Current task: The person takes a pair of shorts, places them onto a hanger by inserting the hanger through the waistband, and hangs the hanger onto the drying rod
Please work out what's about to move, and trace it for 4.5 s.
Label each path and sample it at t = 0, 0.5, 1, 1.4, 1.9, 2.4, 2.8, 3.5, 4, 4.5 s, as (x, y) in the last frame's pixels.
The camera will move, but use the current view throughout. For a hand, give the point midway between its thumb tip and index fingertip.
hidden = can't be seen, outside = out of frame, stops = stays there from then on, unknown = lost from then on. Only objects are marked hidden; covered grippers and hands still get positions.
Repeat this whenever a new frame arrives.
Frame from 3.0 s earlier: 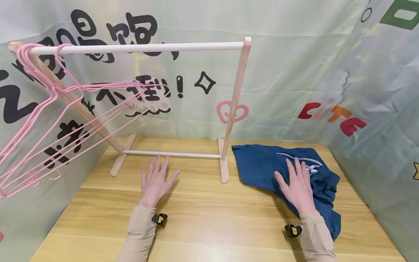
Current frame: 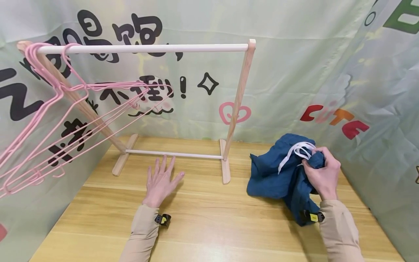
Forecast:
blue shorts with white drawstring: (287, 173) (267, 166) (228, 186) (219, 202) (217, 204) (215, 205) (216, 205) (216, 202) (215, 200) (212, 196)
left hand: (181, 165) (181, 158) (183, 154) (193, 164) (206, 180) (204, 184) (199, 184) (192, 174) (188, 167) (181, 159)
right hand: (313, 156) (293, 148) (245, 166) (228, 184) (221, 192) (224, 190) (232, 180) (244, 185) (249, 190) (254, 183)

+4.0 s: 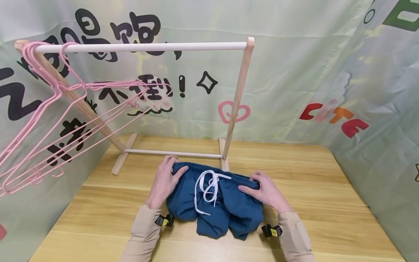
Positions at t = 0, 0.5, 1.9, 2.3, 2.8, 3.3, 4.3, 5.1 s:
blue shorts with white drawstring: (215, 199) (212, 195) (208, 172) (209, 187) (210, 189) (210, 189) (211, 187) (207, 189)
left hand: (187, 166) (180, 158) (172, 150) (182, 179) (181, 181) (180, 177) (179, 172) (162, 148)
right hand: (249, 189) (253, 182) (259, 164) (254, 180) (257, 184) (255, 179) (260, 177) (254, 178)

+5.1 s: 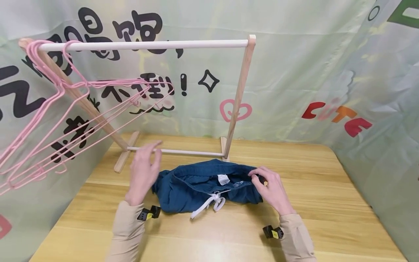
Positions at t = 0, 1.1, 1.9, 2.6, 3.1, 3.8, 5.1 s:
pink hanger: (90, 97) (90, 97) (92, 98) (95, 96) (94, 96) (123, 121) (176, 149)
left hand: (163, 146) (88, 117) (74, 120) (69, 125) (66, 130) (94, 140) (142, 149)
right hand: (255, 176) (255, 177) (255, 177) (255, 177) (255, 176) (256, 176) (264, 170)

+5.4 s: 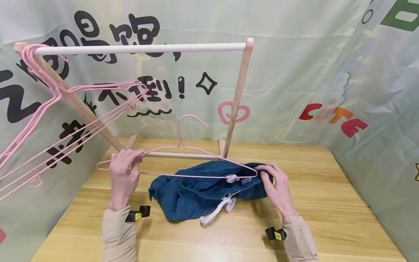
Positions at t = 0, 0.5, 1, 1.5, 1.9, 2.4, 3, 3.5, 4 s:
blue shorts with white drawstring: (207, 190) (207, 190) (209, 190) (212, 191) (216, 192) (219, 194) (222, 195) (225, 198) (229, 199)
pink hanger: (181, 153) (188, 154) (205, 161) (219, 164) (229, 168) (240, 171) (244, 172) (247, 175) (257, 172)
left hand: (146, 152) (153, 153) (170, 156) (185, 161) (196, 165) (206, 169) (208, 171) (211, 172) (226, 182)
right hand: (263, 170) (264, 169) (263, 169) (263, 169) (264, 167) (257, 168) (252, 171) (253, 174) (263, 171)

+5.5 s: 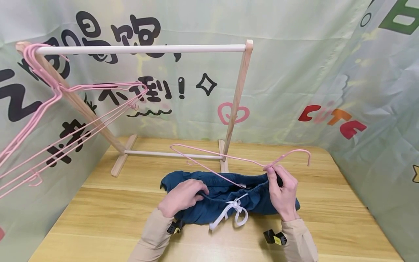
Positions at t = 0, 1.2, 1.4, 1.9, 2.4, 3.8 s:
pink hanger: (264, 170) (267, 170) (268, 170) (269, 170) (270, 171) (272, 174)
left hand: (208, 197) (191, 175) (189, 172) (184, 164) (174, 164) (182, 187)

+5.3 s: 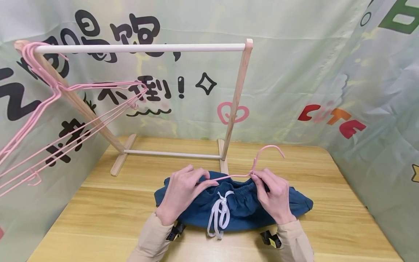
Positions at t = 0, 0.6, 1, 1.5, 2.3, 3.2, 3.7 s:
blue shorts with white drawstring: (233, 204) (224, 192) (208, 181) (203, 184) (189, 180) (205, 189) (200, 188)
pink hanger: (251, 179) (236, 166) (211, 151) (193, 144) (173, 143) (198, 155) (191, 151)
left hand: (215, 184) (203, 172) (180, 157) (162, 151) (142, 148) (177, 155) (168, 152)
right hand: (256, 177) (267, 165) (279, 163) (289, 167) (285, 163) (278, 170) (279, 170)

